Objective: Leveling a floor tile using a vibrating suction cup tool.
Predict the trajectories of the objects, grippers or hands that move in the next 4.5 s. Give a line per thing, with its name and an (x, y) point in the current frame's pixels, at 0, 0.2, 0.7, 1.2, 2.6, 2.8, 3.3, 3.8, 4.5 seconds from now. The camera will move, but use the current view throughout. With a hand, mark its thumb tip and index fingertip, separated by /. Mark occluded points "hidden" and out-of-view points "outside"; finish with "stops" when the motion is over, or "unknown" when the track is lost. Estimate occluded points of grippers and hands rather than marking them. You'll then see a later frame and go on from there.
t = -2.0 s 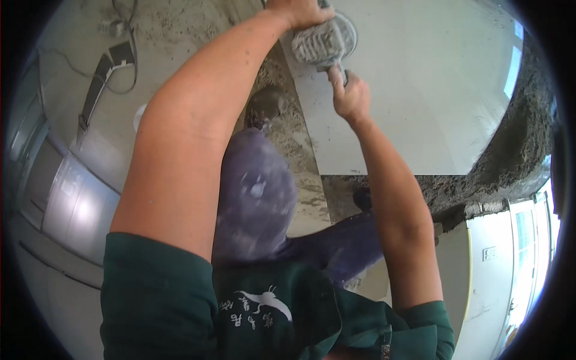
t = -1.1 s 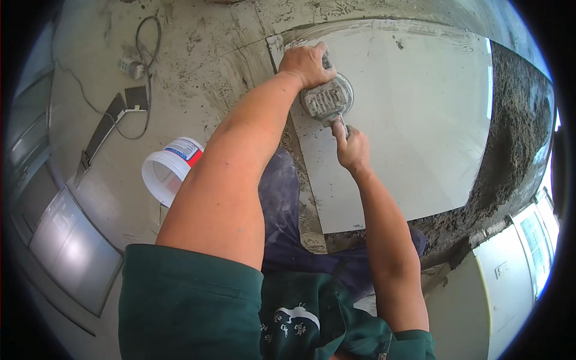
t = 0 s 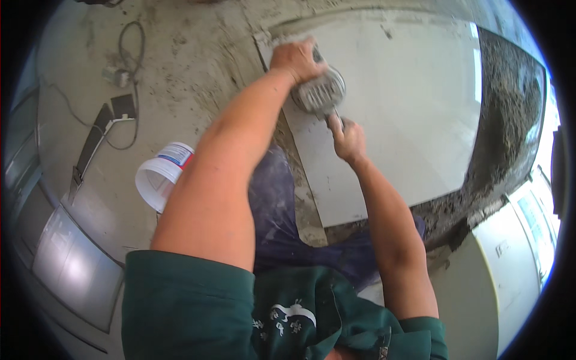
grey vibrating suction cup tool: (319, 92) (316, 89) (329, 80) (318, 86) (304, 94) (327, 121) (364, 172) (348, 190) (349, 196)
left hand: (325, 65)/(312, 48) (323, 60)/(309, 41) (320, 55)/(309, 47) (319, 47)/(305, 37) (319, 38)/(304, 20) (320, 71)/(315, 63) (369, 160)/(359, 148) (352, 168)/(346, 157) (353, 168)/(346, 158)
right hand: (330, 115)/(333, 129) (332, 111)/(335, 126) (336, 104)/(337, 121) (329, 103)/(334, 118) (326, 113)/(339, 122) (333, 116)/(340, 111) (374, 195)/(376, 189) (353, 209)/(364, 202) (362, 209)/(365, 211)

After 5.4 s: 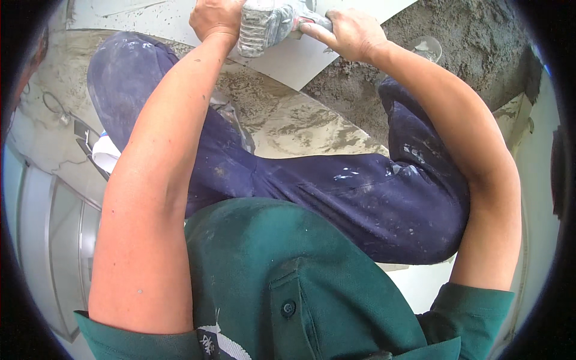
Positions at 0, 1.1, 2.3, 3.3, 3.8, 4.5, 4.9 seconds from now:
grey vibrating suction cup tool: (271, 23) (272, 25) (261, 14) outside hidden hidden hidden

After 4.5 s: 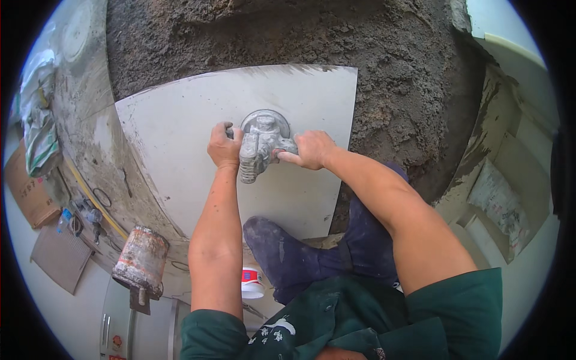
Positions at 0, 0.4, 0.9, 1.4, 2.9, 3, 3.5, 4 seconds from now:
grey vibrating suction cup tool: (263, 142) (266, 145) (265, 146) (267, 146) (268, 117) (270, 116) (275, 122) (229, 125)
left hand: (234, 128)/(229, 125) (239, 131)/(234, 127) (237, 130)/(232, 128) (238, 131)/(234, 128) (234, 110)/(231, 101) (235, 111)/(232, 102) (247, 108)/(243, 103) (204, 106)/(200, 102)
right hand: (281, 156)/(306, 149) (284, 159)/(308, 150) (284, 159)/(307, 150) (285, 160)/(309, 151) (289, 125)/(308, 123) (289, 123)/(309, 122) (297, 139)/(313, 128) (263, 144)/(267, 134)

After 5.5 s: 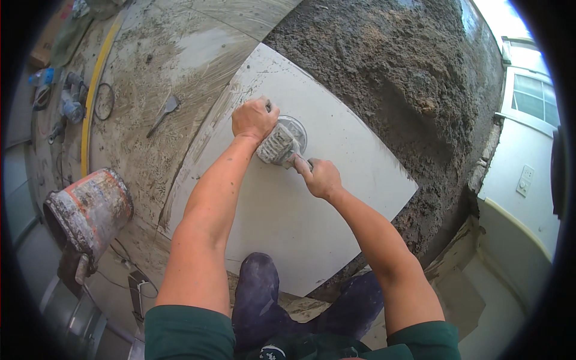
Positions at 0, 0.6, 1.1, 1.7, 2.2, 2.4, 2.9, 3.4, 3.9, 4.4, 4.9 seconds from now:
grey vibrating suction cup tool: (283, 142) (283, 149) (284, 148) (283, 156) (285, 157) (285, 152) (283, 153) (281, 151) (280, 153) (280, 144) (279, 153)
left hand: (273, 105)/(267, 108) (273, 111)/(266, 114) (274, 112)/(267, 114) (274, 115)/(265, 118) (276, 117)/(267, 118) (277, 114)/(270, 117) (275, 119)/(267, 120) (268, 121)/(261, 124) (269, 118)/(261, 120) (268, 110)/(259, 112) (267, 118)/(259, 120)
right hand: (295, 162)/(311, 176) (294, 168)/(309, 177) (296, 171)/(312, 180) (295, 172)/(310, 180) (297, 177)/(312, 184) (297, 174)/(312, 181) (296, 176)/(311, 184) (291, 179)/(309, 187) (288, 176)/(307, 184) (289, 166)/(307, 175) (288, 174)/(306, 184)

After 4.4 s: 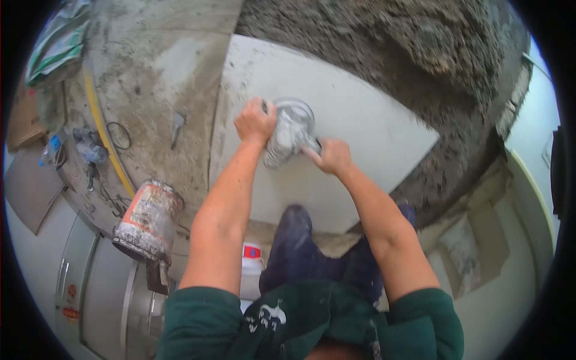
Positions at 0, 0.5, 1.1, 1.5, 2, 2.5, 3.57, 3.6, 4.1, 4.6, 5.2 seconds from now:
grey vibrating suction cup tool: (289, 131) (290, 141) (291, 140) (293, 137) (312, 120) (284, 162) (250, 200) stops
left hand: (269, 103)/(262, 106) (270, 111)/(264, 114) (271, 111)/(266, 113) (274, 107)/(268, 110) (285, 97)/(280, 91) (259, 148)/(259, 142) (229, 192)/(226, 188) stops
right hand: (302, 151)/(322, 150) (302, 159)/(322, 159) (303, 158)/(323, 159) (307, 156)/(327, 156) (321, 146)/(332, 143) (306, 184)/(308, 179) (263, 206)/(280, 199) stops

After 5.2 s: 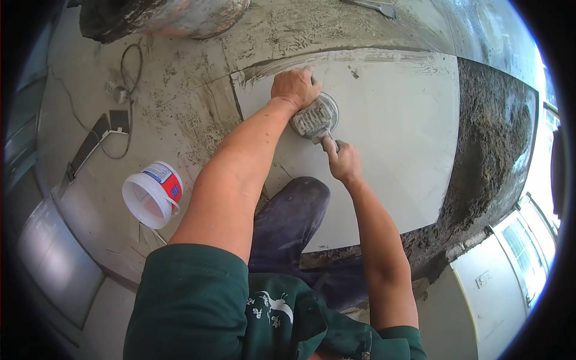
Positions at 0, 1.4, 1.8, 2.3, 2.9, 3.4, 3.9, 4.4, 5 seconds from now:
grey vibrating suction cup tool: (315, 117) (313, 117) (312, 117) (311, 116) (309, 116) (313, 111) (311, 160) (308, 201) (305, 218)
left hand: (317, 83)/(308, 79) (316, 82)/(307, 78) (315, 84)/(306, 79) (314, 83)/(305, 80) (311, 81)/(303, 77) (312, 72)/(303, 70) (313, 84)/(299, 77) (323, 173)/(314, 162) (315, 190)/(307, 178)
right hand: (323, 139)/(331, 153) (321, 139)/(330, 154) (319, 140)/(329, 156) (318, 139)/(329, 155) (316, 138)/(328, 156) (315, 142)/(332, 153) (317, 143)/(329, 142) (313, 228)/(317, 220) (307, 241)/(314, 238)

